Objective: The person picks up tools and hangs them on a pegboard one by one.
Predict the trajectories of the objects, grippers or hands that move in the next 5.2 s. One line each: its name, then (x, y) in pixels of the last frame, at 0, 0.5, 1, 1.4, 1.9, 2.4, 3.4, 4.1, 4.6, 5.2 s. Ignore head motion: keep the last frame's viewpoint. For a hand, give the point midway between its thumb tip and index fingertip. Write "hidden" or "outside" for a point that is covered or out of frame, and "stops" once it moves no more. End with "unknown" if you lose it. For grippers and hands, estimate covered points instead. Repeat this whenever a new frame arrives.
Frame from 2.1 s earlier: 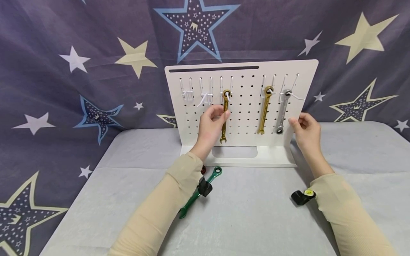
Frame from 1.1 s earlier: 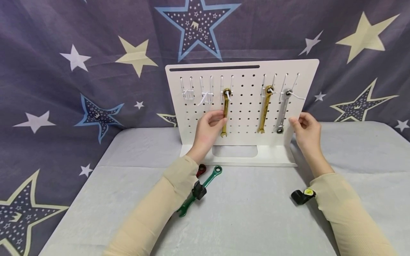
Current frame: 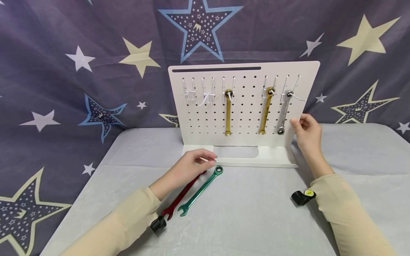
green wrench: (201, 191) (201, 191) (202, 190) (204, 191) (202, 188) (205, 171) (205, 143) (201, 132) (201, 127) (202, 124)
left hand: (211, 161) (204, 175) (206, 181) (207, 183) (206, 183) (207, 164) (204, 139) (199, 128) (199, 122) (201, 117)

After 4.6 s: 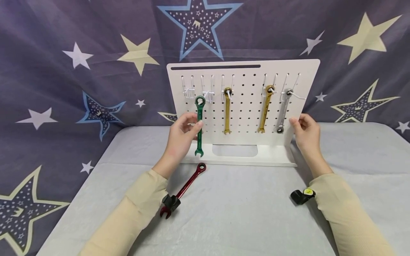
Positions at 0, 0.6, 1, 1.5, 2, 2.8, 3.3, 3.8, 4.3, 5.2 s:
green wrench: (200, 126) (201, 122) (205, 116) (207, 116) (209, 113) stops
red wrench: (183, 190) (183, 190) (183, 190) (183, 190) (183, 190) (183, 190) (183, 190) (182, 190) (179, 189) (178, 171)
left hand: (197, 120) (200, 115) (203, 109) (205, 110) (203, 116) (189, 150) (189, 174) (190, 178) (188, 180) (185, 159)

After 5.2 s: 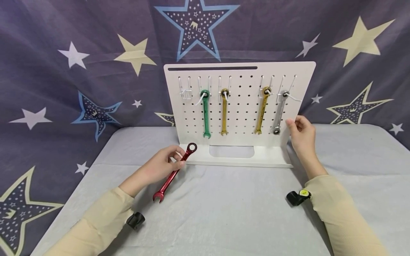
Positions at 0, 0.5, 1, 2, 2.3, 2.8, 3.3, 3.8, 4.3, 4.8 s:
red wrench: (175, 172) (178, 155) (180, 137) (183, 119) (184, 119) (185, 118) (186, 117) (187, 115) stops
left hand: (182, 160) (180, 144) (178, 128) (178, 109) (179, 108) (181, 106) (182, 106) (183, 105) (183, 108) (182, 117)

